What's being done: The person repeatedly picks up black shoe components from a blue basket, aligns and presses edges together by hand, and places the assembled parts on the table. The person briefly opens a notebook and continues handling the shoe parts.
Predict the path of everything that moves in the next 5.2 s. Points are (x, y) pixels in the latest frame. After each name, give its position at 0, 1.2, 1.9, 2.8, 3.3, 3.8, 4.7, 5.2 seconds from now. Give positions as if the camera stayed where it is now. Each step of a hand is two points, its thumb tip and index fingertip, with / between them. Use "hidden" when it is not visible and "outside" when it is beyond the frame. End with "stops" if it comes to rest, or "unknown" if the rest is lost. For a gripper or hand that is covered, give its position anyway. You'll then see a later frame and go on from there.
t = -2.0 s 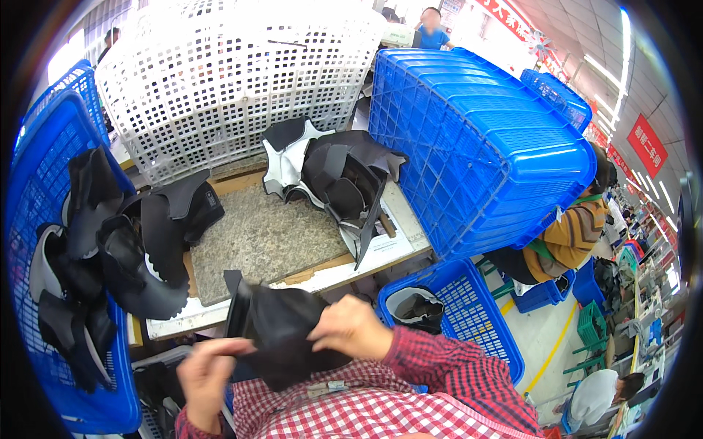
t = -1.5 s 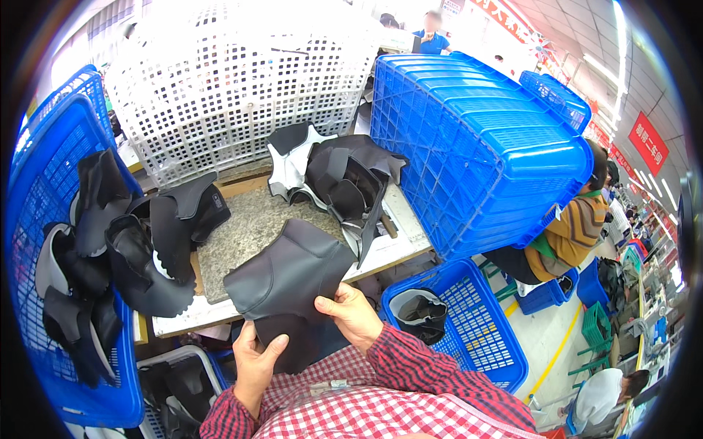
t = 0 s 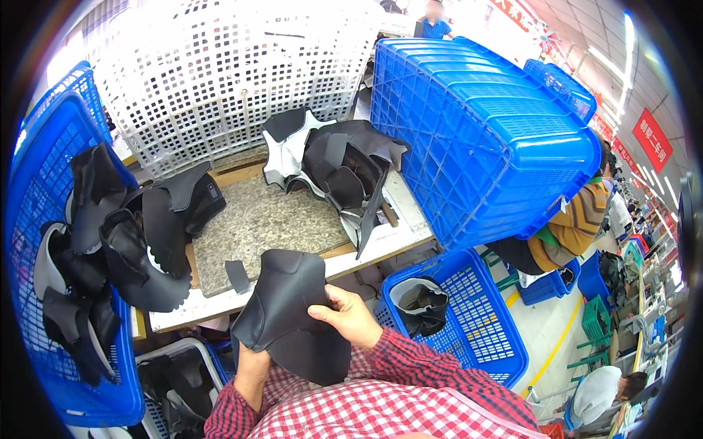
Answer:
left hand: (280, 332)/(268, 307) (279, 337)/(282, 317) (293, 349)/(284, 319) (288, 340)/(278, 318) (296, 351)/(283, 323) (296, 346)/(287, 324) stops
right hand: (309, 311)/(302, 295) (311, 308)/(305, 295) (309, 310)/(305, 301) (308, 313)/(306, 308) (309, 313)/(306, 308) (307, 315)/(302, 304) (306, 313)/(303, 309) (306, 315)/(304, 310)

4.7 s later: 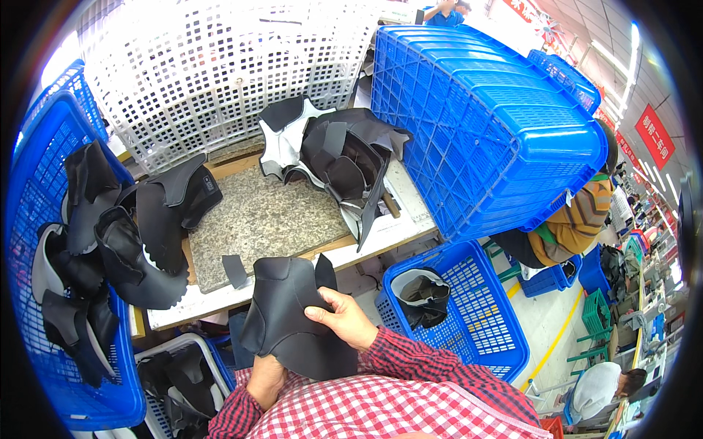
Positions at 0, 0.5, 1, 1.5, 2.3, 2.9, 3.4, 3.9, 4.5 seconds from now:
black leather shoe upper: (292, 316) (292, 317) (294, 317) (303, 303) (296, 323) stops
left hand: (291, 339)/(286, 322) (294, 341)/(288, 323) (294, 346)/(290, 332) (289, 358)/(282, 342) (295, 362)/(288, 357) (295, 355)/(290, 350) (296, 356)/(290, 352) (297, 357)/(291, 352) (289, 362)/(285, 355)
right hand: (305, 310)/(303, 305) (305, 311)/(303, 306) (308, 310)/(305, 303) (299, 351)/(294, 342) (299, 356)/(299, 349) (304, 356)/(303, 343) (304, 361)/(297, 344) (301, 361)/(296, 342) (303, 362)/(298, 348)

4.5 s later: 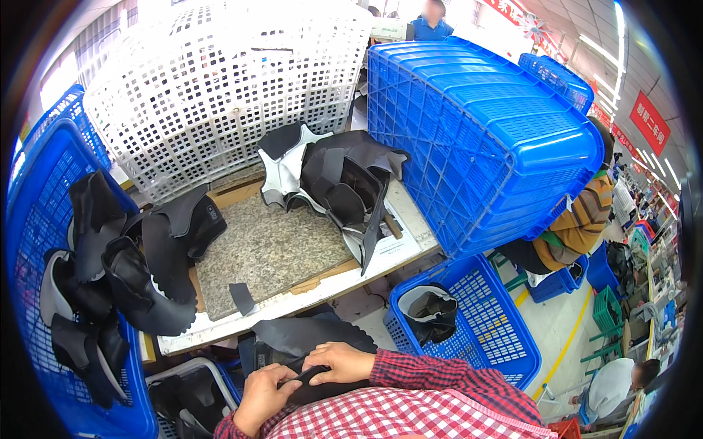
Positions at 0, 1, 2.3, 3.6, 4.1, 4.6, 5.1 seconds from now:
left hand: (298, 385)/(295, 378) (310, 383)/(300, 370) (306, 381)/(299, 360) stops
right hand: (313, 383)/(307, 371) (318, 385)/(312, 373) (314, 381)/(312, 367) (315, 382)/(313, 367) (320, 384)/(315, 366) (320, 383)/(321, 364) (321, 383)/(322, 364)

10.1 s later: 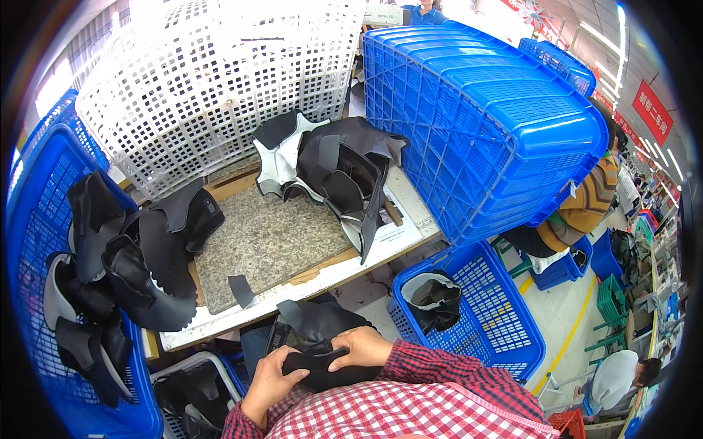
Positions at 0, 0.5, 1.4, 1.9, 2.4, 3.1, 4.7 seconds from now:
black leather shoe upper: (321, 339) (320, 339) (304, 256) (297, 195) stops
right hand: (332, 370)/(335, 352) (332, 369)/(335, 352) (360, 222)/(361, 214) (288, 340)/(238, 320) (305, 354)/(263, 329) (298, 350)/(254, 321) (373, 309)/(358, 251)

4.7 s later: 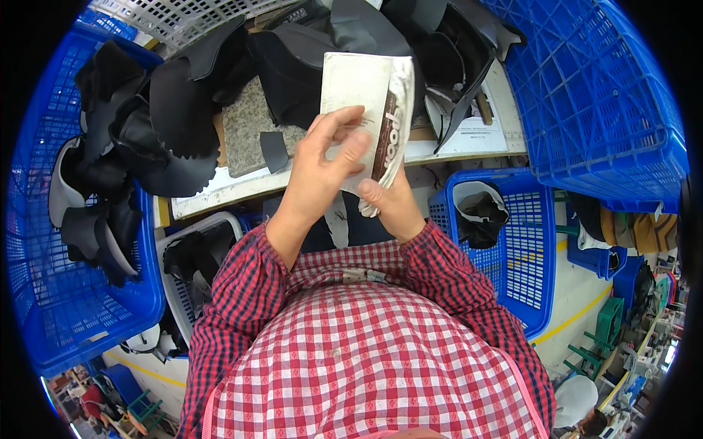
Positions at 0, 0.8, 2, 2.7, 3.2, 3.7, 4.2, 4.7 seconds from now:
lined paper notebook: (366, 119) (361, 150) (345, 155) (334, 164) (331, 172) (353, 223) stops
left hand: (363, 131)/(365, 117) (354, 146)/(355, 144) (253, 152)/(247, 123) (244, 158)/(237, 135) (244, 167)/(237, 142) (299, 210)/(293, 186) (305, 221)/(302, 199) (321, 223)/(323, 203)
right hand: (356, 184)/(373, 127) (371, 216)/(367, 158) (425, 201)/(398, 164) (420, 198)/(391, 167) (410, 203)/(390, 175) (410, 230)/(422, 208) (327, 247)/(353, 229) (354, 220)/(376, 203)

